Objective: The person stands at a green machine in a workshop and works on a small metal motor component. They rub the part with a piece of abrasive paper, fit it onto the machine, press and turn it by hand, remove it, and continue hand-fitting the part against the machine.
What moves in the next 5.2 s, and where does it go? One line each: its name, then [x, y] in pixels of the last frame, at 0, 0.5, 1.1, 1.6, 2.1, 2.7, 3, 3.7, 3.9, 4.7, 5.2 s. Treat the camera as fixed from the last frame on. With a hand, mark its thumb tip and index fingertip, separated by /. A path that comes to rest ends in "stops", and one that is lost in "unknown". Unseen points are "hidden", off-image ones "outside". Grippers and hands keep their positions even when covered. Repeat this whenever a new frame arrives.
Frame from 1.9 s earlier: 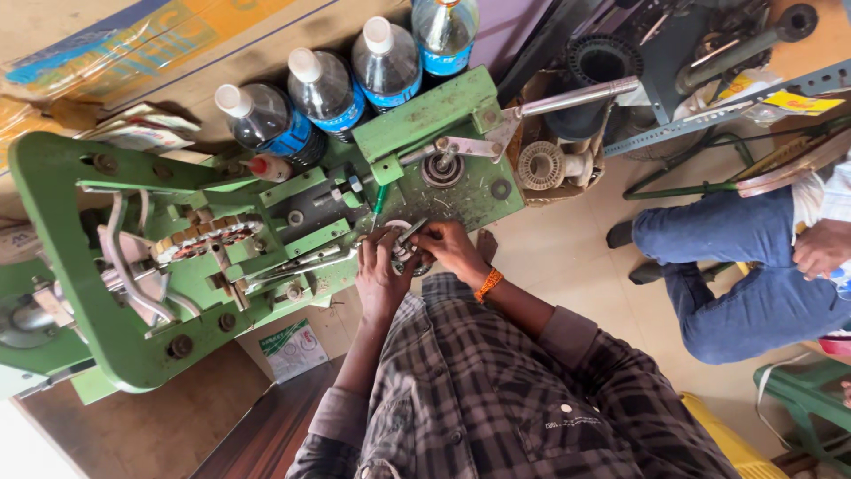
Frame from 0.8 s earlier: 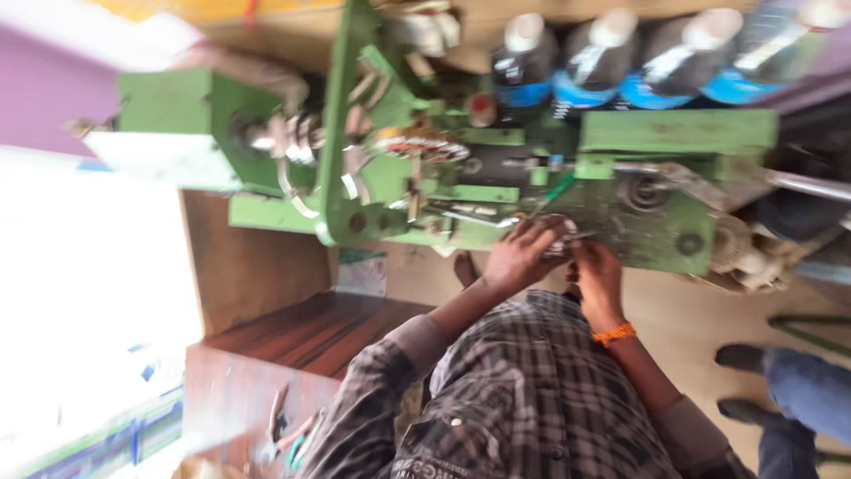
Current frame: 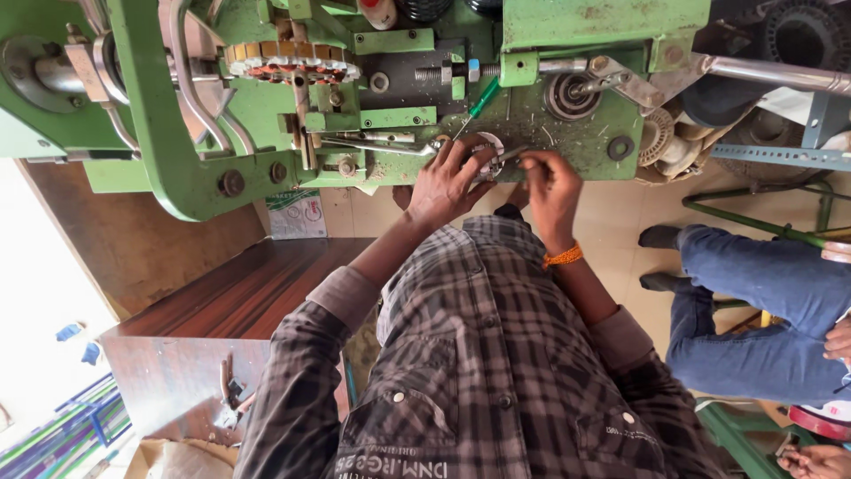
small yellow and copper motor part: hidden hidden [500, 183] [488, 197] [486, 205] [477, 212] [487, 213] [494, 219] [508, 216] [495, 220] [504, 230]
left hand: [492, 185]/[494, 152] [494, 182]/[495, 149] [479, 176]/[480, 138] [484, 159]/[470, 133] [487, 218]/[488, 200] [476, 217]/[481, 202] [483, 219]/[488, 198] [512, 226]/[492, 206] [506, 227]/[504, 208] [499, 231]/[493, 217] [502, 244]/[496, 227]
right hand: [528, 156]/[525, 153] [537, 130]/[511, 110] [483, 192]/[496, 178] [488, 205]/[497, 204] [506, 207]/[498, 204] [490, 224]/[497, 209] [507, 217]/[505, 202] [506, 220]/[509, 207] [521, 210]/[524, 205] [518, 224]/[506, 216] [513, 238]/[514, 229]

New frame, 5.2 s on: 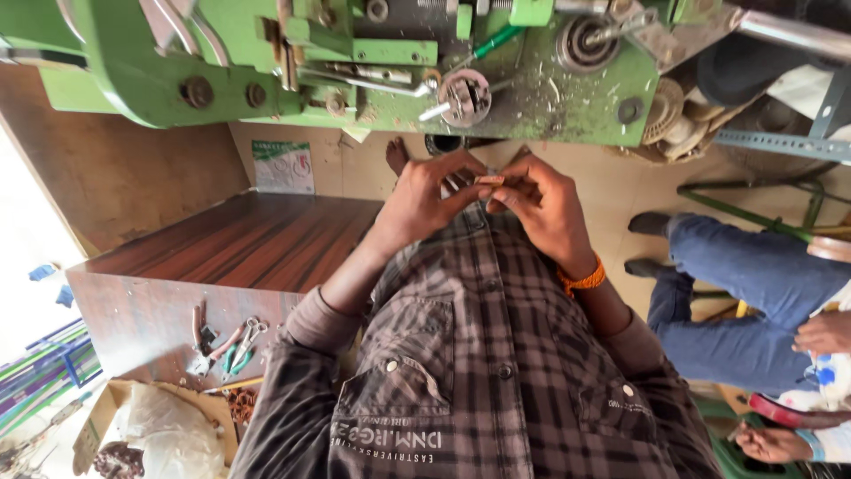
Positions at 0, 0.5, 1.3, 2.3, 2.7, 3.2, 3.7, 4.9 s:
small yellow and copper motor part: [491, 180] [485, 166] [479, 161] [490, 178] [480, 174] [486, 188] [479, 182] [486, 236]
left hand: [487, 193]/[482, 175] [473, 173]/[477, 161] [476, 172]/[478, 162] [479, 191]/[474, 177] [476, 190]/[474, 174] [481, 203]/[482, 174] [488, 206]/[481, 168] [478, 245]/[481, 232]
right hand: [499, 190]/[501, 182] [491, 172]/[496, 168] [495, 173]/[497, 155] [485, 188]/[496, 173] [494, 183]/[499, 160] [499, 183]/[503, 181] [494, 177]/[498, 166] [484, 247]/[495, 237]

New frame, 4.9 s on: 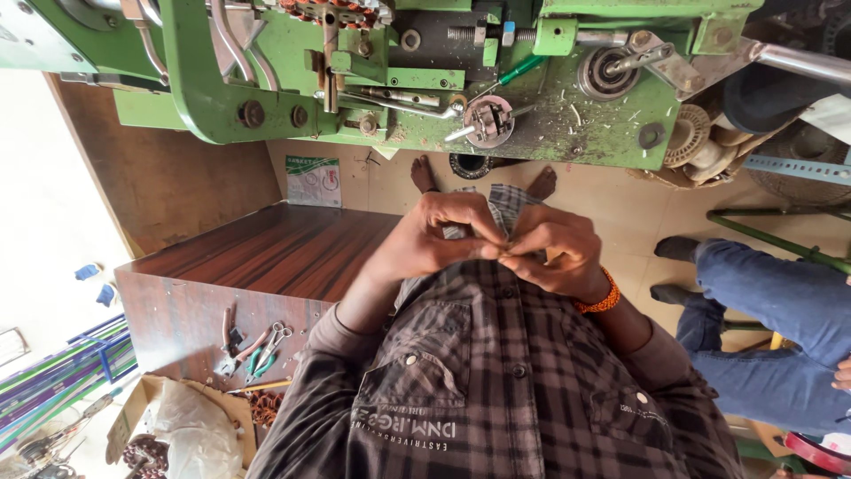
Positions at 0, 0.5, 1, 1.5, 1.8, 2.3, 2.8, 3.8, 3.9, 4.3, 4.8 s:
small yellow and copper motor part: [505, 250] [512, 198] [508, 209] [514, 204] [526, 192] [512, 183] [490, 201] [497, 197] [511, 184] [491, 210] [496, 219]
left hand: [497, 258]/[500, 246] [499, 216]/[509, 193] [509, 224]/[506, 201] [502, 213]/[504, 195] [519, 217]/[525, 191] [505, 190]/[506, 178] [482, 188]/[481, 190] [488, 208]/[496, 191] [484, 199]/[489, 190] [488, 219]/[487, 207] [489, 228]/[486, 214]
right hand: [503, 261]/[514, 252] [515, 209]/[524, 199] [521, 226]/[517, 211] [516, 206]/[530, 197] [543, 190]/[549, 188] [514, 191]/[517, 180] [499, 225]/[494, 194] [505, 199]/[512, 190] [520, 183]/[522, 177] [504, 209]/[508, 204] [498, 225]/[506, 218]

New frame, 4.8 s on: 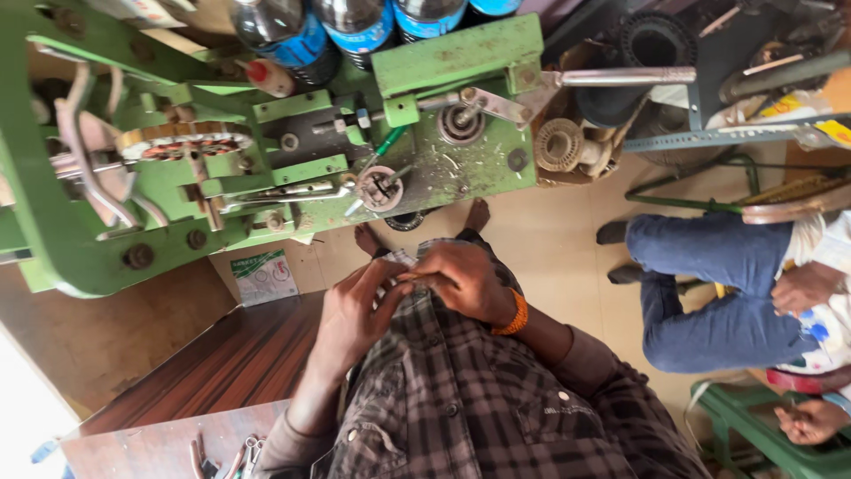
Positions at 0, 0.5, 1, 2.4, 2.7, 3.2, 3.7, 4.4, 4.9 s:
small yellow and copper motor part: [408, 275] [426, 279] [427, 278] [397, 202] [398, 198] [401, 198] [417, 184] [399, 186] hidden
left hand: [404, 286]/[397, 274] [426, 283]/[409, 280] [421, 283]/[414, 275] [380, 206]/[383, 191] [383, 204]/[382, 192] [373, 208]/[386, 184] [383, 205]/[377, 190] [382, 205]/[376, 188] [373, 212]/[377, 191]
right hand: [414, 279]/[418, 272] [429, 283]/[431, 269] [432, 288]/[429, 276] [398, 202]/[403, 200] [400, 196]/[402, 193] [394, 189]/[397, 188] [413, 182]/[409, 176] [389, 177]/[394, 184] [395, 165]/[396, 163]

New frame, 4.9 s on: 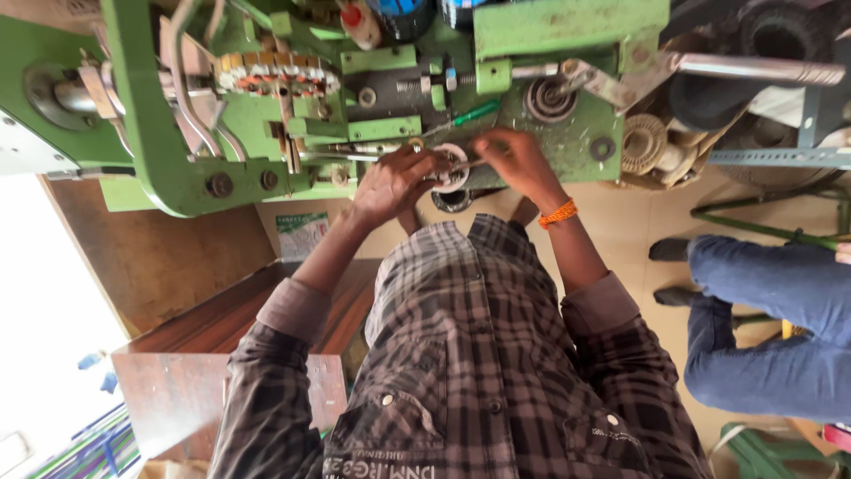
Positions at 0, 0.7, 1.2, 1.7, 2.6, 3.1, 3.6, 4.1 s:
small yellow and copper motor part: hidden hidden hidden hidden [479, 222] [472, 215] [488, 187] [470, 176]
left hand: [438, 183]/[447, 162] [447, 184]/[454, 165] [444, 186]/[453, 169] [454, 182]/[458, 164] [475, 229]/[476, 217] [466, 221]/[460, 215] [449, 203]/[470, 153] [444, 174]/[459, 148]
right hand: [470, 138]/[469, 136] [450, 160]/[440, 148] [464, 169]/[479, 156] [506, 154]/[494, 125] [479, 233]/[486, 196] [476, 221]/[476, 208] [490, 188]/[494, 186] [467, 176]/[475, 173]

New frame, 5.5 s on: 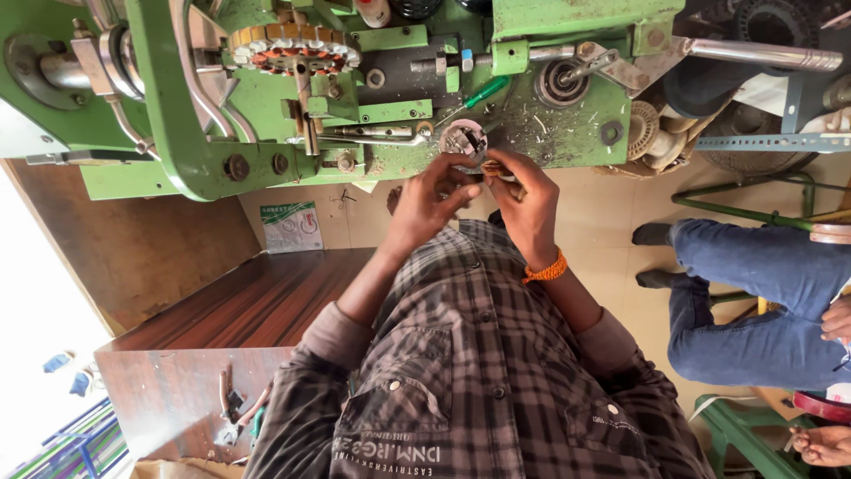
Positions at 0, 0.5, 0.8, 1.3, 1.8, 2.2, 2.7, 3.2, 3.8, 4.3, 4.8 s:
small yellow and copper motor part: [492, 168] [487, 187] [502, 188] [490, 192] [503, 188] [507, 199] [500, 188] [488, 202] [485, 200] [515, 212] [444, 190]
left hand: [475, 189]/[468, 165] [476, 187]/[470, 166] [486, 193]/[491, 165] [484, 198]/[487, 182] [490, 189]/[478, 183] [497, 197]/[485, 189] [495, 203]/[493, 157] [488, 202]/[493, 178] [488, 211]/[495, 158] [504, 213]/[533, 177] [441, 187]/[396, 135]
right hand: [490, 176]/[493, 149] [495, 182]/[491, 172] [505, 177]/[508, 168] [496, 185]/[503, 163] [500, 181]/[493, 168] [505, 186]/[510, 181] [516, 171]/[509, 161] [501, 202]/[503, 192] [499, 206]/[506, 198] [526, 197]/[531, 198] [817, 179]/[809, 168]

